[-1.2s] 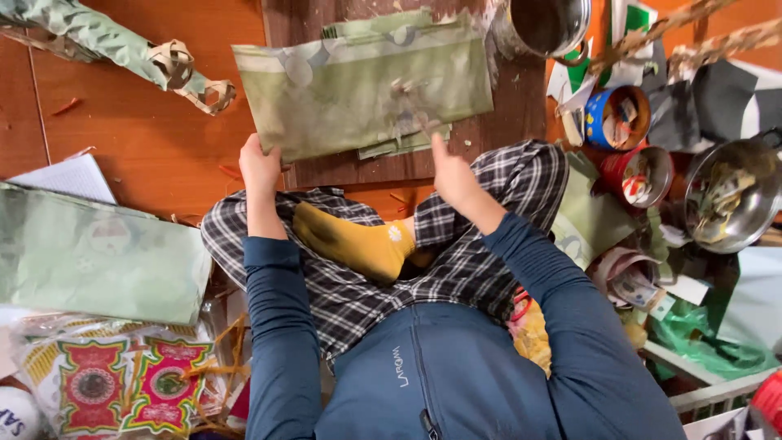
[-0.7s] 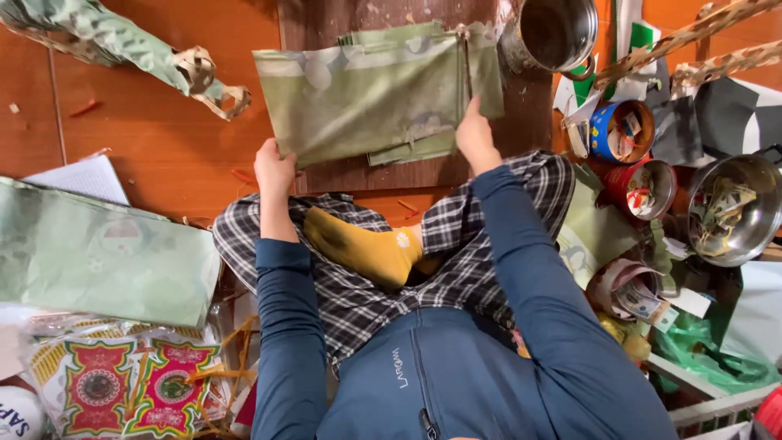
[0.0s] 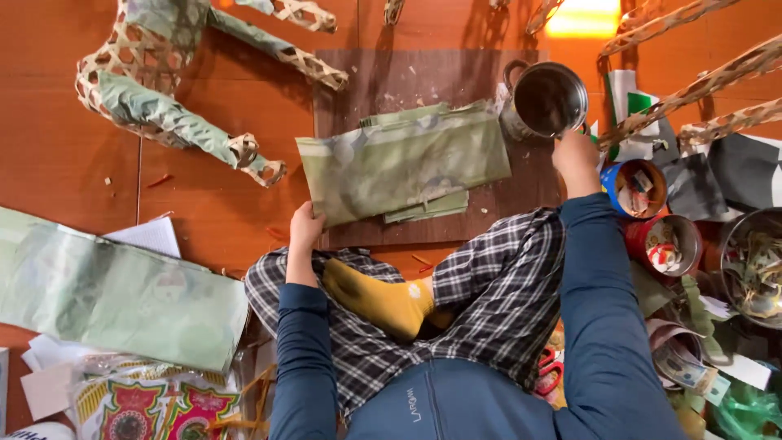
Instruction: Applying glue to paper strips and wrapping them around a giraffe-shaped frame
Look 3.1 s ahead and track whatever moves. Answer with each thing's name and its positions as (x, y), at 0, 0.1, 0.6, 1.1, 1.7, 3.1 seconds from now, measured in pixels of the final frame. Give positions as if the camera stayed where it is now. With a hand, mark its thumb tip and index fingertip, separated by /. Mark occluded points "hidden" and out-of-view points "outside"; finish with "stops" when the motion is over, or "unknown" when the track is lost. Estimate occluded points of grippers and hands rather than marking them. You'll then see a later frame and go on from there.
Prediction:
folded olive-green paper sheet: (403, 163) (404, 160) (399, 163) (393, 167) (386, 156) (393, 162)
wooden glue applicator stick: (558, 121) (538, 122) (514, 127) (350, 214) (331, 207) (487, 123)
left hand: (328, 216)/(323, 210) (329, 215)/(324, 209) (325, 211)/(317, 207) (323, 215)/(319, 202) (303, 190)/(314, 196) (316, 205)/(315, 195)
right hand: (553, 141)/(564, 140) (542, 145)/(546, 142) (512, 157)/(503, 153) (407, 243)/(378, 219) (360, 233)/(352, 215) (493, 139)/(495, 131)

